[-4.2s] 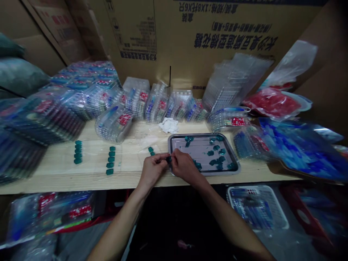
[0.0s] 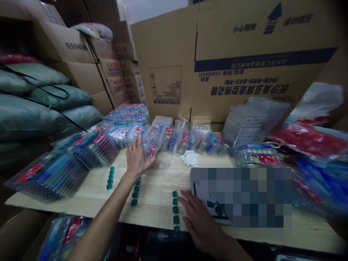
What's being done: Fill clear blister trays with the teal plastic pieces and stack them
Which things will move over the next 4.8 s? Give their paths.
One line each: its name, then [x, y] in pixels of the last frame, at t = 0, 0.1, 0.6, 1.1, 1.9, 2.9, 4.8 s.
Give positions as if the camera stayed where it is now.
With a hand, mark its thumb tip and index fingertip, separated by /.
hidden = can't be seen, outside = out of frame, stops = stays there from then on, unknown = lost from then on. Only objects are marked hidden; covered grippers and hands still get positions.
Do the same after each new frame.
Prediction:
clear blister tray with teal pieces: [175, 211] [175, 211] [175, 211] [175, 211] [182, 225] [162, 217] [172, 201]
clear blister tray with teal pieces: [136, 191] [136, 191] [136, 191] [136, 191] [136, 191] [136, 191] [140, 198]
blister pack with red and blue parts: hidden hidden hidden [147, 144] [165, 195] [177, 201] [177, 201]
stack of red and blue blister packs: [151, 144] [154, 145] [145, 155] [146, 151] [145, 159] stops
clear blister tray: hidden [191, 178] [224, 166] hidden hidden hidden hidden
left hand: [154, 156]/[141, 136] [161, 162]/[148, 140] [158, 164]/[152, 152] [153, 156]/[143, 138] [169, 209]/[157, 193] [155, 214]/[153, 201] [140, 212]/[133, 194]
right hand: [189, 221]/[177, 199] [190, 203]/[186, 182] [239, 180]/[231, 172] [188, 240]/[174, 211] [198, 259]/[183, 237] [161, 203]/[157, 202] [153, 209]/[155, 191]

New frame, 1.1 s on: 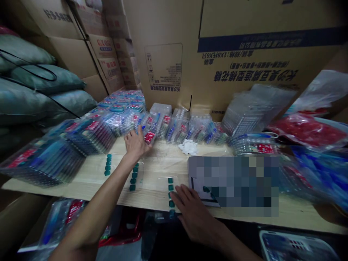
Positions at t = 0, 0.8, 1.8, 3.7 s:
clear blister tray with teal pieces: [170, 196] [178, 208] [159, 201] [169, 186]
clear blister tray with teal pieces: [134, 177] [134, 177] [134, 177] [137, 184]
blister pack with red and blue parts: [144, 131] [162, 181] [174, 187] [174, 187]
stack of red and blue blister packs: [142, 139] [142, 146] stops
left hand: [150, 143]/[139, 125] [166, 193]/[154, 179] [153, 198]/[151, 187] [138, 197]/[130, 180]
right hand: [183, 220]/[170, 196] [192, 236]/[179, 218] [159, 188]/[155, 188] [150, 194]/[152, 177]

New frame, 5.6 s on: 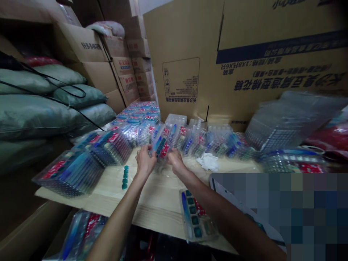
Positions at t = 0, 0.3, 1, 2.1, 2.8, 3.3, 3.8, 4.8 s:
clear blister tray with teal pieces: hidden [164, 150] [192, 211] [189, 214] [189, 214] [189, 214] [189, 214] hidden
clear blister tray with teal pieces: [125, 177] [125, 177] [125, 177] [125, 177] [125, 186] [153, 197] [155, 200] [164, 207]
blister pack with red and blue parts: hidden [169, 150] [198, 215] [188, 227] [188, 227] [188, 227] [188, 227] hidden
blister pack with red and blue parts: hidden hidden [161, 157] [158, 202] [157, 204] [162, 202] [160, 199] [170, 209]

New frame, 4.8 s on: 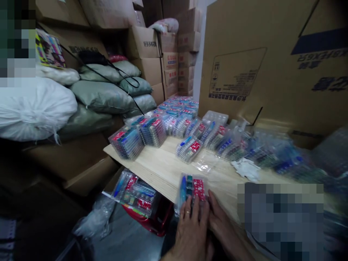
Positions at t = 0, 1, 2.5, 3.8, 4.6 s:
clear blister tray with teal pieces: [189, 188] [146, 149] stops
blister pack with red and blue parts: [195, 191] [148, 150] stops
clear blister tray: [206, 162] [210, 170] [218, 198] [238, 195] [238, 195]
teal plastic piece: hidden hidden [284, 222] [249, 210] [248, 215]
left hand: [207, 233]/[205, 202] [200, 174]/[200, 164] [209, 196]/[209, 186] [254, 214]/[249, 206] [251, 214]/[248, 211]
right hand: [204, 206]/[207, 188] [239, 228]/[227, 213] [289, 229]/[287, 225] [251, 215]/[248, 211] [250, 218]/[251, 220]

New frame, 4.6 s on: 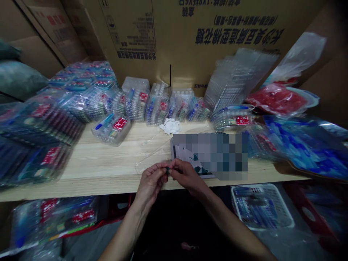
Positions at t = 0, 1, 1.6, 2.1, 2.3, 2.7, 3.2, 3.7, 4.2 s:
teal plastic piece: [167, 170] [161, 183] [169, 171] [166, 158] [166, 159] [166, 161] [160, 162] [157, 163] [162, 158]
left hand: [168, 169]/[168, 167] [158, 184]/[154, 172] [169, 175]/[167, 169] [166, 161]/[170, 155] [167, 162]/[173, 159] [166, 162]/[169, 159] [155, 173]/[155, 163] [153, 167]/[157, 160] [159, 164]/[161, 161]
right hand: [168, 172]/[170, 172] [163, 190]/[162, 189] [170, 168]/[172, 173] [199, 158]/[195, 150] [196, 159]/[193, 155] [187, 159]/[181, 154] [166, 165]/[158, 164] [166, 166]/[160, 162] [222, 157]/[219, 152]

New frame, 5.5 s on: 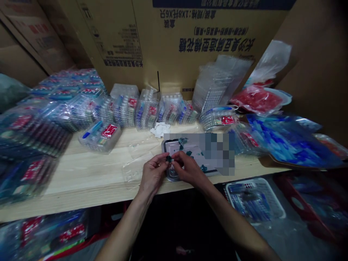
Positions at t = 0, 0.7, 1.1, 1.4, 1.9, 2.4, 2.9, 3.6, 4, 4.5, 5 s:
teal plastic piece: [169, 159] [168, 158] [170, 161] [169, 164] [168, 164] [167, 165] [165, 165] [161, 163] [161, 160] [158, 166] [158, 169]
left hand: [171, 162]/[169, 154] [171, 161]/[169, 154] [169, 166]/[172, 159] [169, 167]/[170, 164] [168, 164]/[167, 166] [165, 164]/[165, 167] [166, 164]/[166, 167] [160, 163]/[162, 164] [162, 164]/[161, 166] [158, 166]/[156, 172] [158, 168]/[156, 173]
right hand: [173, 162]/[172, 160] [173, 161]/[173, 163] [173, 163]/[174, 164] [172, 166]/[173, 167] [169, 165]/[172, 168] [171, 165]/[172, 165] [170, 166]/[169, 167] [164, 163]/[167, 166] [163, 164]/[166, 168] [165, 163]/[161, 165] [162, 170]/[162, 171]

